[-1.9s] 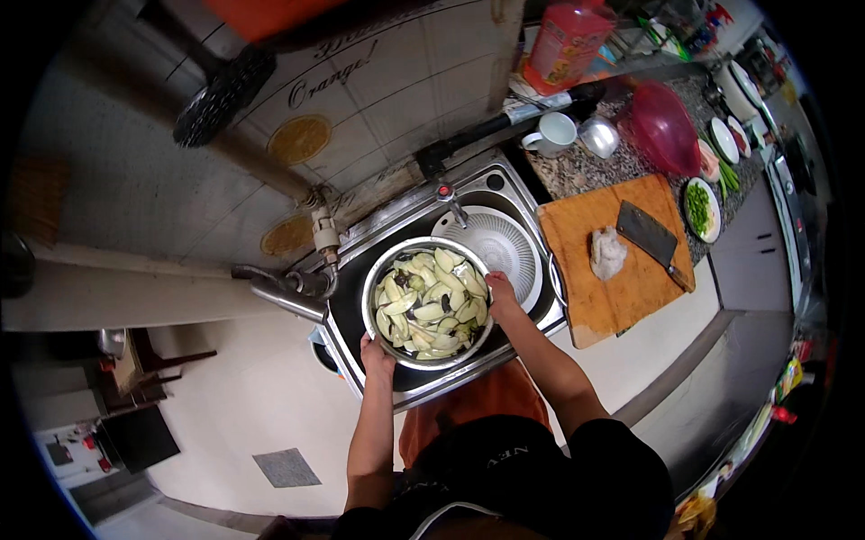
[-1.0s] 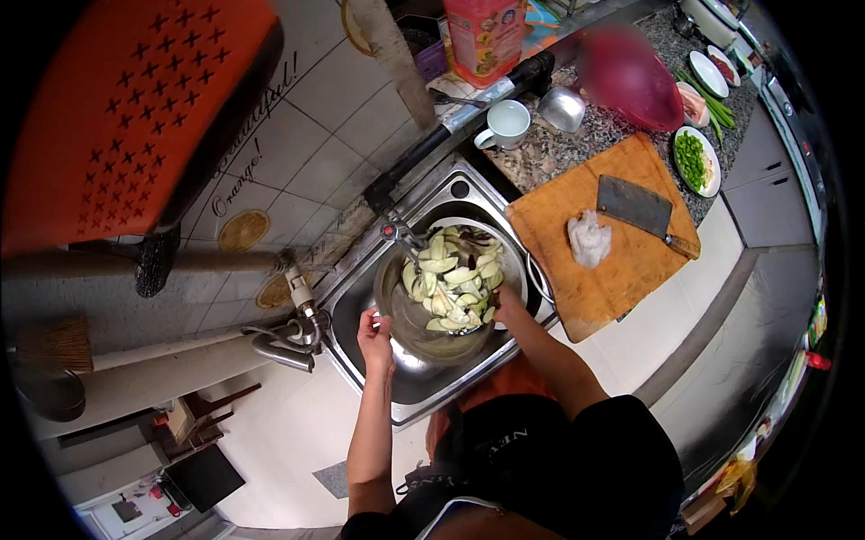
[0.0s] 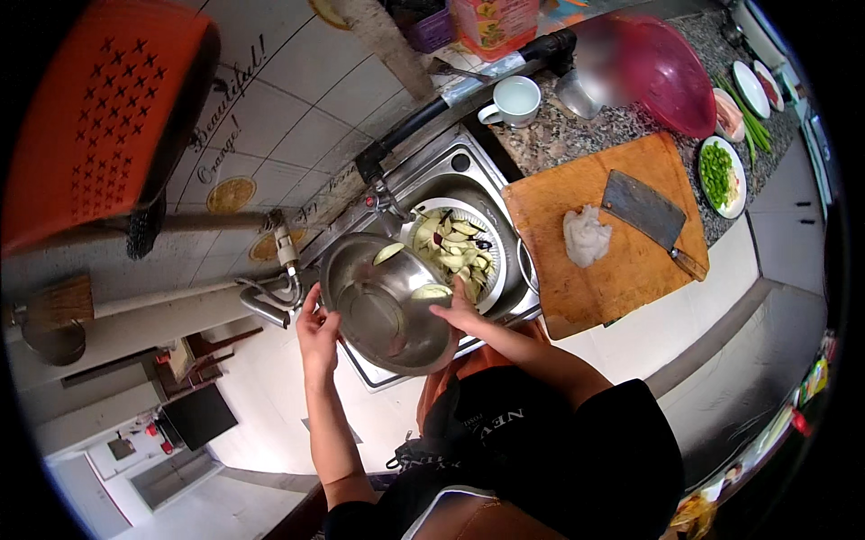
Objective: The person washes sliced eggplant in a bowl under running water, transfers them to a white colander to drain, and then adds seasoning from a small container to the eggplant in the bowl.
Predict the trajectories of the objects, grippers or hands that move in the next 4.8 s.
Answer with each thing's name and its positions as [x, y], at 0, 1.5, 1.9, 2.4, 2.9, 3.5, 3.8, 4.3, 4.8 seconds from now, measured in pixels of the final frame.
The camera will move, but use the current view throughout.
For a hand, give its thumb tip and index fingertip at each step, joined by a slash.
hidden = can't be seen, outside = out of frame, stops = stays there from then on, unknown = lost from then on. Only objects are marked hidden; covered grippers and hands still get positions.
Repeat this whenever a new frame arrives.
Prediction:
stainless steel bowl: [388, 304] [320, 371] [319, 373] [337, 352] [357, 320] [411, 292] [401, 293] [406, 285] [406, 285]
sliced eggplant pieces: [454, 251] [454, 251] [465, 247] [465, 231] [458, 252] [461, 260] [455, 275] [477, 281] [461, 277]
white plastic colander: [456, 255] [453, 256] [464, 249] [481, 223] [474, 242] [472, 253] [467, 265] [490, 278] [462, 277]
left hand: [339, 312]/[325, 284] [306, 386]/[293, 370] [326, 375]/[307, 356] [343, 331]/[325, 316] [369, 314]/[350, 298] [409, 304]/[393, 297] [406, 307]/[384, 302] [447, 223]/[431, 229] [402, 248]/[398, 246]
right hand: [434, 303]/[454, 276] [496, 237]/[501, 217] [515, 261]/[513, 256] [539, 252]/[536, 245] [532, 272]/[531, 266] [532, 267]/[531, 266] [525, 282]/[526, 282] [545, 305]/[543, 298] [526, 295]/[522, 288]

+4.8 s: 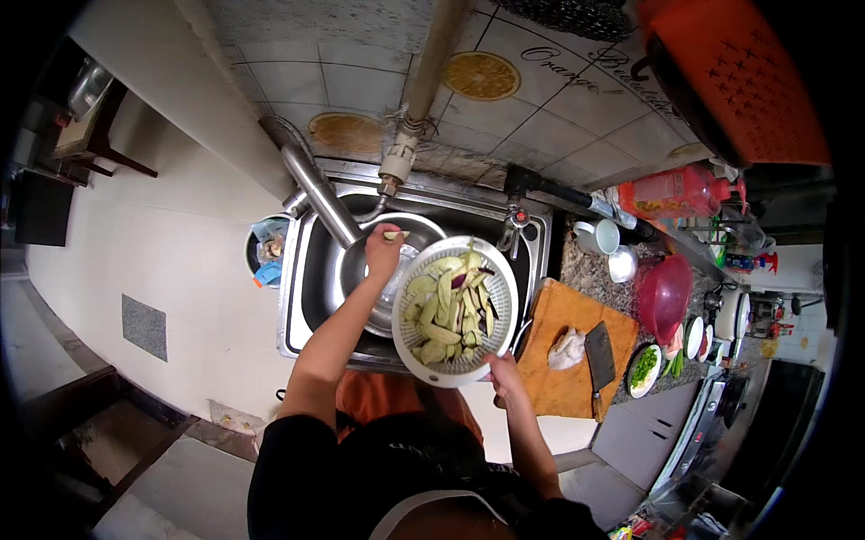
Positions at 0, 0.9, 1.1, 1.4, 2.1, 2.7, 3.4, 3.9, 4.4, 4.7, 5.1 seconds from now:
sliced eggplant pieces: [450, 309] [399, 293] [398, 307] [396, 297] [409, 327] [397, 337] [396, 327] [354, 325] [289, 332] stops
white plastic colander: [454, 310] [402, 274] [401, 280] [399, 275] [411, 292] [399, 299] [398, 280] [431, 265] [437, 280] [448, 282] [440, 289]
left hand: [406, 240]/[403, 235] [365, 322]/[371, 321] [363, 331]/[368, 325] [363, 322]/[370, 321] [367, 342]/[372, 329] [354, 341]/[354, 318] [356, 324]/[362, 318] [429, 327]/[425, 302] [380, 302]/[366, 293] [387, 298]/[373, 281] [400, 301]/[400, 283]
right hand: [484, 358]/[483, 350] [440, 318]/[439, 299] [439, 323]/[438, 302] [436, 314]/[436, 297] [400, 260]/[417, 241] [432, 239]/[433, 232] [441, 301]/[441, 279] [438, 301]/[436, 257] [464, 309]/[454, 262] [486, 306]/[488, 264] [485, 323]/[503, 279]

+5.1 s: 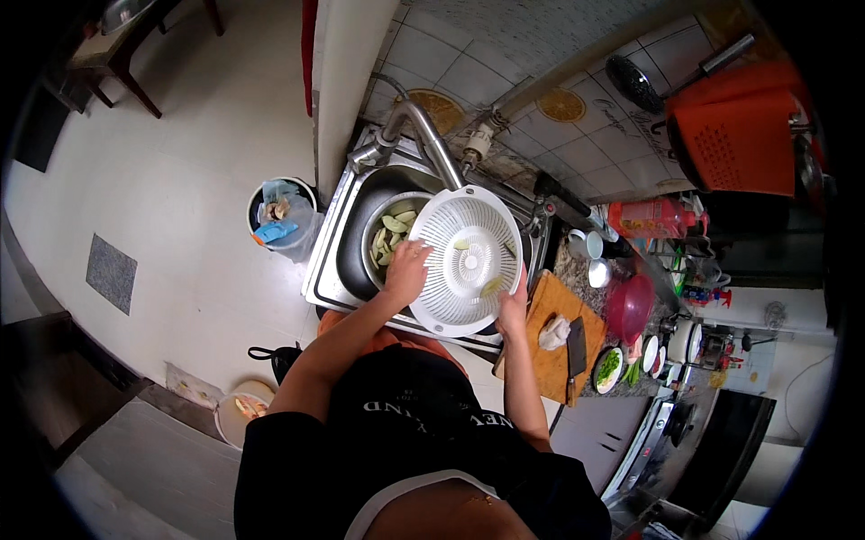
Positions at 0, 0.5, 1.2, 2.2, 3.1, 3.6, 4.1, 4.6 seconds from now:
stainless steel bowl: [396, 243] [396, 243] [396, 243] [417, 246] [379, 250] [415, 269] [533, 318] [636, 402]
sliced eggplant pieces: [392, 239] [392, 239] [392, 239] [392, 239] [475, 263] [559, 335] [623, 413] [663, 448]
white plastic colander: [464, 261] [454, 257] [438, 252] [485, 248] [478, 271] [470, 268] [475, 276] [479, 285]
left hand: [424, 267]/[428, 251] [428, 251]/[427, 249] [482, 259]/[482, 247] [387, 264]/[384, 247] [325, 274]/[322, 279] [357, 312]/[363, 307] [460, 347]/[467, 338] [592, 408]/[593, 403]
right hand: [499, 294]/[517, 259] [488, 295]/[505, 254] [477, 284]/[492, 244] [511, 281]/[516, 240] [488, 281]/[499, 254] [477, 270]/[485, 259] [530, 419]/[528, 412] [545, 488]/[543, 483]

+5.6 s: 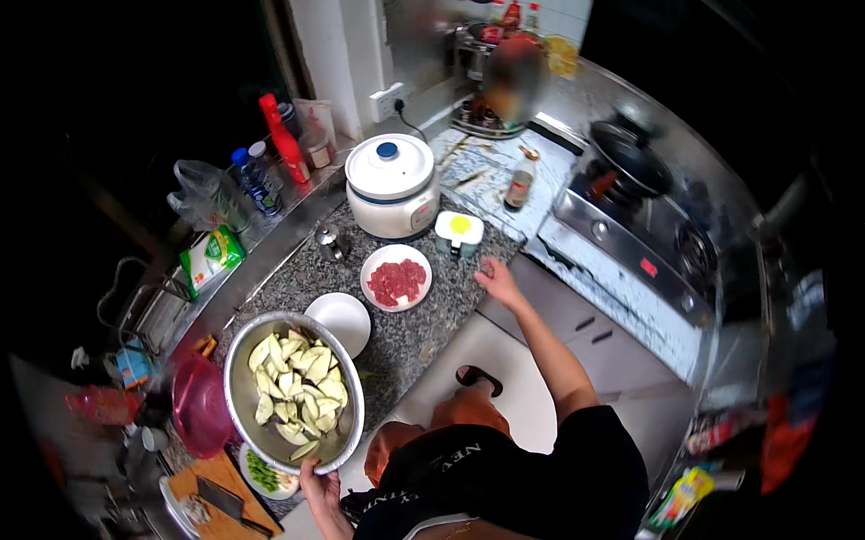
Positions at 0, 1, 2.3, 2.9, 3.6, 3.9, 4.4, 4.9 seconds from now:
stainless steel bowl: [293, 393] [377, 377] [405, 370] [408, 365] [409, 339] [411, 342] [382, 378] [359, 439]
sliced eggplant pieces: [297, 389] [385, 367] [410, 361] [412, 356] [408, 334] [410, 335] [383, 372] [356, 439]
seasoning box with white and yellow lid: [458, 229] [452, 237] [451, 256] [451, 256] [451, 256] [451, 256] [451, 256] [459, 253]
small dark seasoning spoon: hidden hidden [463, 228] [472, 247] [452, 261] [451, 252] [458, 240] hidden
left hand: [313, 456]/[313, 448] [420, 425]/[414, 420] [445, 416]/[438, 410] [444, 413]/[442, 409] [441, 392]/[429, 385] [441, 396]/[432, 389] [428, 422]/[420, 415] [419, 467]/[409, 461]
right hand: [476, 280]/[485, 265] [462, 256]/[468, 224] [475, 220]/[477, 219] [479, 238]/[476, 238] [469, 243]/[463, 246] [470, 239]/[464, 238] [467, 245]/[461, 226] [453, 257]/[438, 234]

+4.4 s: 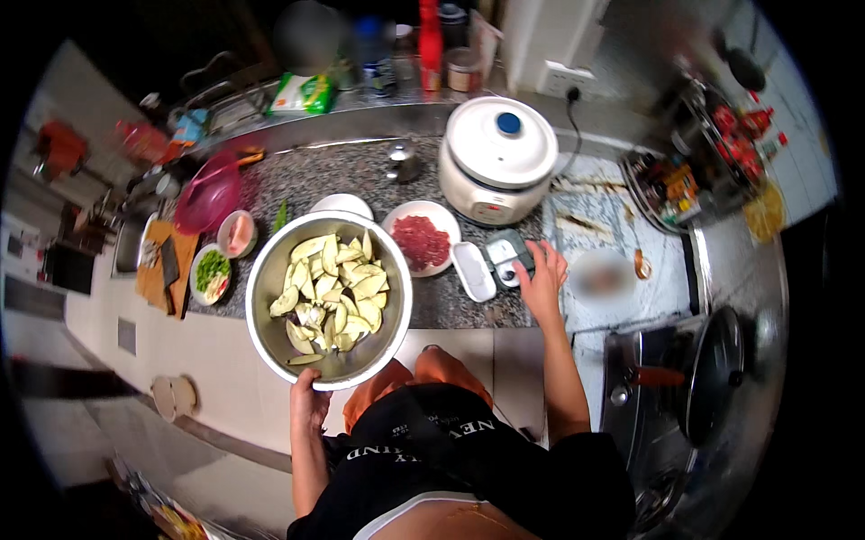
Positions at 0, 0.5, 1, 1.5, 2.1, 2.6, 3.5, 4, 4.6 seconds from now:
stainless steel bowl: [328, 300] [257, 318] [187, 367] [131, 356] [104, 284] [115, 252] [127, 251] stops
sliced eggplant pieces: [330, 294] [256, 312] [183, 359] [131, 354] [107, 286] [118, 255] [122, 250] stops
left hand: [319, 370]/[323, 360] [269, 388]/[272, 377] [203, 416]/[205, 405] [141, 393]/[145, 387] [103, 314]/[107, 308] [107, 278]/[112, 273] [114, 270]/[120, 267] stops
right hand: [514, 273]/[525, 250] [477, 257]/[480, 219] [196, 404]/[167, 396] [135, 349]/[131, 350] [109, 290]/[103, 286] [110, 269]/[112, 253] [117, 254]/[121, 240] [123, 257]/[126, 233] [116, 252]/[122, 237]

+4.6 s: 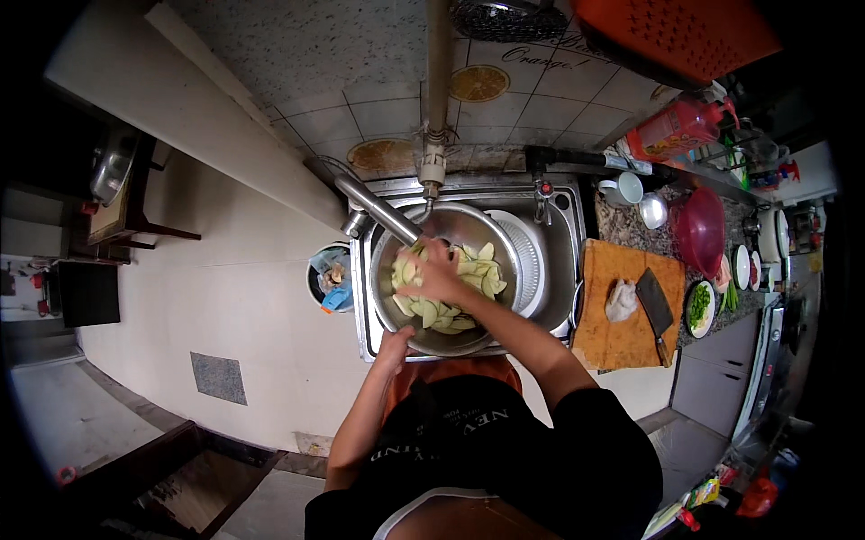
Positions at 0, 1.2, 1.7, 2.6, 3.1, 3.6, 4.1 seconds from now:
sliced eggplant pieces: [447, 285] [442, 297] [435, 300] [453, 291] [448, 286] [447, 286] [433, 294]
left hand: [410, 329]/[411, 320] [410, 342]/[409, 331] [418, 338]/[418, 324] [428, 336]/[425, 317] [423, 333]/[423, 318] [428, 335]/[427, 318] [418, 345]/[418, 332]
right hand: [410, 295]/[407, 258] [446, 254]/[447, 255] [412, 279]/[407, 277] [438, 293]/[424, 267] [434, 324]/[407, 290] [460, 287]/[432, 269] [436, 310]/[424, 259]

